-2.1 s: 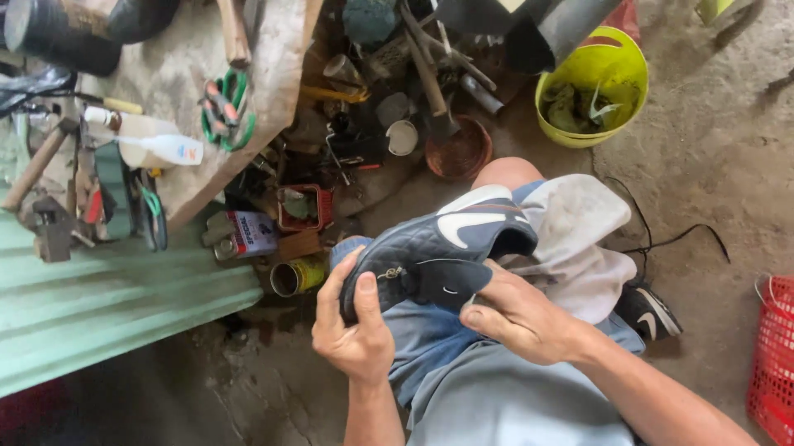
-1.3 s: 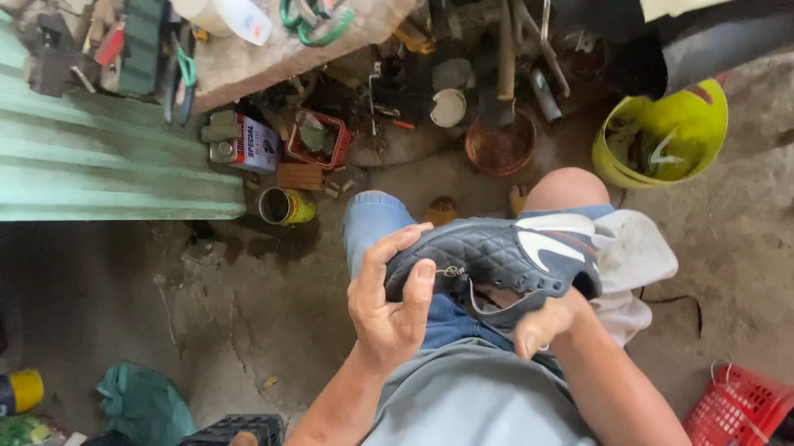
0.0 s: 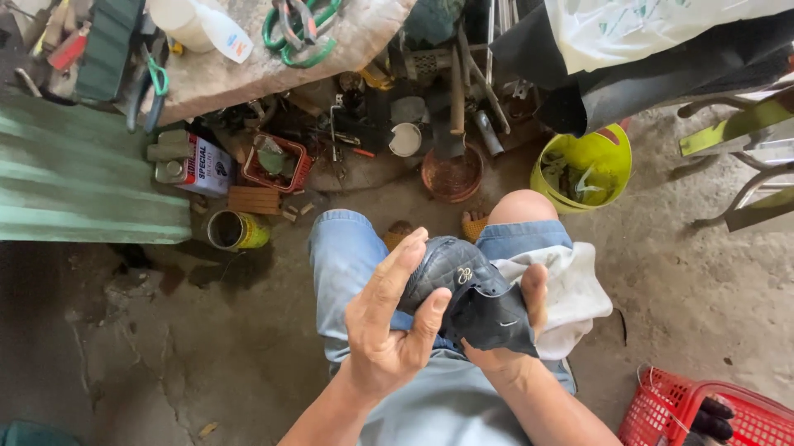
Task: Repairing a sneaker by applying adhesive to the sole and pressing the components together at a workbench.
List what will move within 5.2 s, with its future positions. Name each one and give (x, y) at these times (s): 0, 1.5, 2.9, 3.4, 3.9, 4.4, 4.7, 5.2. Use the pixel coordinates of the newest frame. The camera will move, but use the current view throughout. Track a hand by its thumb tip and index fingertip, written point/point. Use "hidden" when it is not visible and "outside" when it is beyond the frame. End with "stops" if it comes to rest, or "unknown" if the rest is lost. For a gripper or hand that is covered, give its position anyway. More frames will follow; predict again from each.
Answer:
black sneaker with white swoosh: (465, 291) (483, 288) (488, 298) (482, 290) (479, 277) (474, 275) stops
left hand: (440, 292)/(416, 249) (426, 330)/(428, 291) (430, 333)/(430, 315) (439, 314)/(442, 275) (446, 292)/(442, 249) (438, 287)/(434, 247) (398, 270)/(415, 236) (414, 281)/(437, 243)
right hand: (470, 311)/(473, 306) (438, 322)/(428, 297) (465, 298)/(462, 295) (449, 312)/(445, 297) (459, 269)/(439, 259) (459, 263)/(467, 297) (518, 287)/(466, 277) (441, 338)/(481, 299)

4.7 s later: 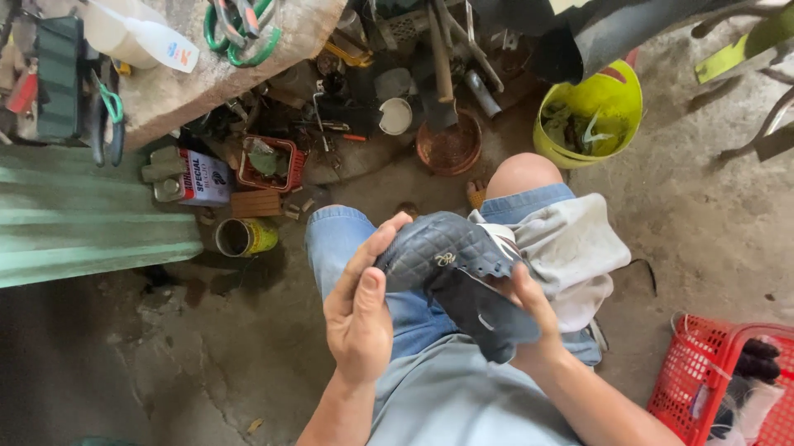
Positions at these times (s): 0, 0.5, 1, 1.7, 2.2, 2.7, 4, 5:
black sneaker with white swoosh: (457, 266) (453, 271) (451, 278) (454, 283) (453, 281) (466, 319) (501, 322) (454, 311)
left hand: (376, 276)/(391, 235) (391, 288)/(415, 240) (402, 311)/(424, 254) (407, 315)/(432, 265) (452, 323)/(433, 263) (444, 345)/(441, 292) (480, 303)/(476, 265) (402, 311)/(399, 282)
right hand: (519, 266)/(466, 261) (433, 341)/(467, 296) (448, 357)/(462, 291) (440, 333)/(453, 296) (455, 323)/(460, 283) (471, 320)/(452, 279) (523, 280)/(495, 256) (449, 327)/(445, 243)

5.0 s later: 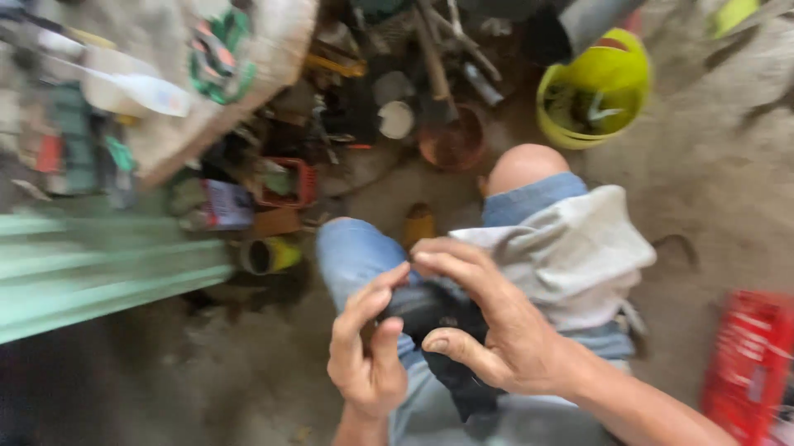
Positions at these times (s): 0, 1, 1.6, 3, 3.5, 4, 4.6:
black sneaker with white swoosh: (440, 322) (467, 301) (471, 286) (626, 243) (653, 231) (671, 224) (607, 219)
small green-handled scissors: (119, 151) (119, 151) (119, 151) (119, 151) (119, 151) (82, 202) (384, 334)
left hand: (389, 327)/(384, 297) (417, 357)/(423, 333) (418, 334)/(406, 302) (429, 236)/(438, 234) (143, 159)/(96, 155) (60, 229)/(70, 223) (332, 336)/(345, 332)
right hand: (435, 339)/(426, 253) (472, 336)/(449, 294) (434, 311)/(419, 282) (667, 270)/(636, 230) unknown

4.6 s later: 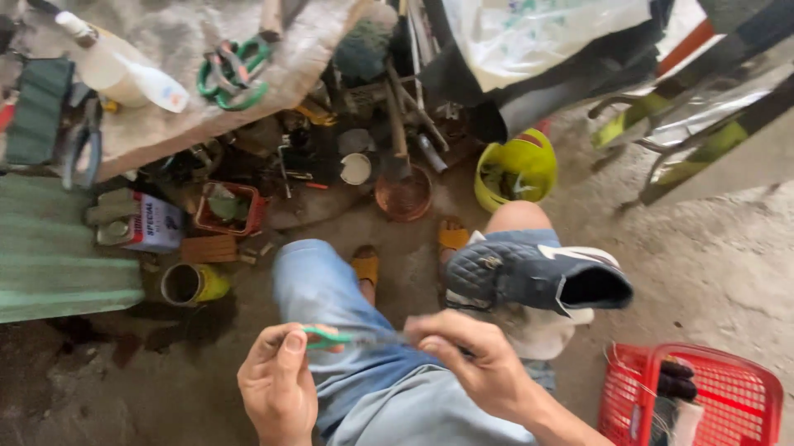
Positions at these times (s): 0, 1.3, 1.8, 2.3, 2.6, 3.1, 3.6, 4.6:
small green-handled scissors: (345, 337) hidden hidden (404, 283) (267, 278) (364, 331) (359, 310) (379, 305)
black adhesive jar: outside outside outside outside (380, 175) (383, 322) (397, 295) (403, 291)
round black jar lid: hidden outside outside (199, 40) (368, 153) (363, 324) (358, 301) (373, 308)
right hand: (427, 344)/(410, 333) outside outside outside (370, 228)/(384, 97) (372, 359)/(370, 298) (421, 270)/(399, 251) (422, 260)/(402, 249)

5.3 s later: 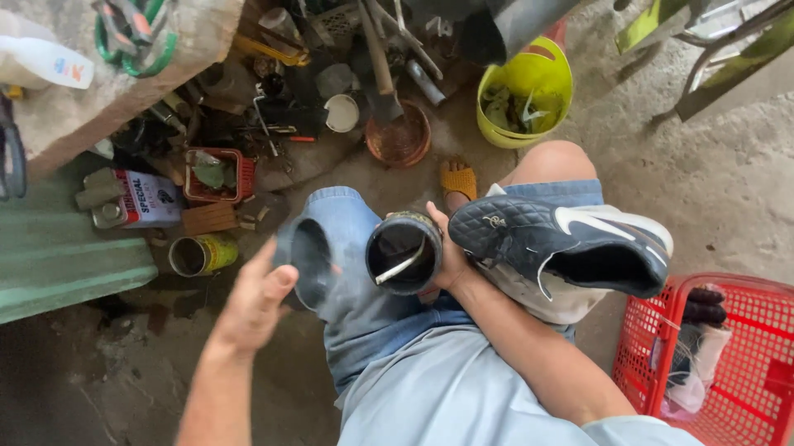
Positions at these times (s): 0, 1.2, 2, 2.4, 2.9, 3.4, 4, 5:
black sneaker with white swoosh: (561, 245) (561, 245) (561, 245) (582, 287) (546, 255) (578, 283) (574, 259) (520, 267)
small green-handled scissors: hidden (363, 145) (384, 191) (406, 191) (376, 159) (407, 196) (413, 195) (401, 247)
black adhesive jar: (404, 253) (387, 179) (408, 211) (417, 199) (421, 190) stops
round black jar lid: (304, 263) (363, 164) stops
left hand: (299, 262)/(309, 231) (367, 147)/(377, 143) (382, 197)/(379, 192) (405, 198)/(395, 192) (368, 132)/(375, 150) (408, 191)/(410, 191) (414, 188)/(417, 189) (378, 247)/(391, 238)
right hand: (427, 200)/(389, 212) (418, 154)/(386, 164) (582, 318)/(577, 300) (616, 304)/(637, 308) (537, 254)/(560, 194) (574, 272)/(598, 229) (574, 245)/(584, 221) (535, 271)/(529, 210)

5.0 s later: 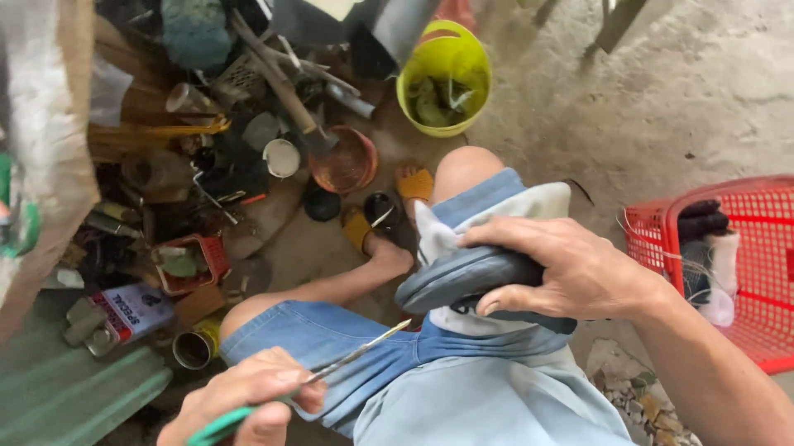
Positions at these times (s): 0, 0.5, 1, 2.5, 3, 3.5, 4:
black sneaker with white swoosh: (484, 285) (490, 280) (492, 277) (458, 266) (453, 264) (472, 288) (475, 297)
small green-handled scissors: (310, 377) (390, 318) (415, 303) (335, 353) (350, 326) (325, 331) (322, 342)
left hand: (278, 396)/(300, 366) (395, 342)/(394, 316) (423, 333)/(417, 306) (304, 374)/(317, 345) (335, 318)/(342, 319) (301, 320)/(318, 321) (316, 346)/(319, 337)
right hand: (482, 312)/(459, 243) (491, 314)/(471, 242) (495, 307)/(477, 237) (452, 302)/(454, 230) (447, 301)/(458, 233) (473, 317)/(453, 246) (474, 298)/(453, 250)

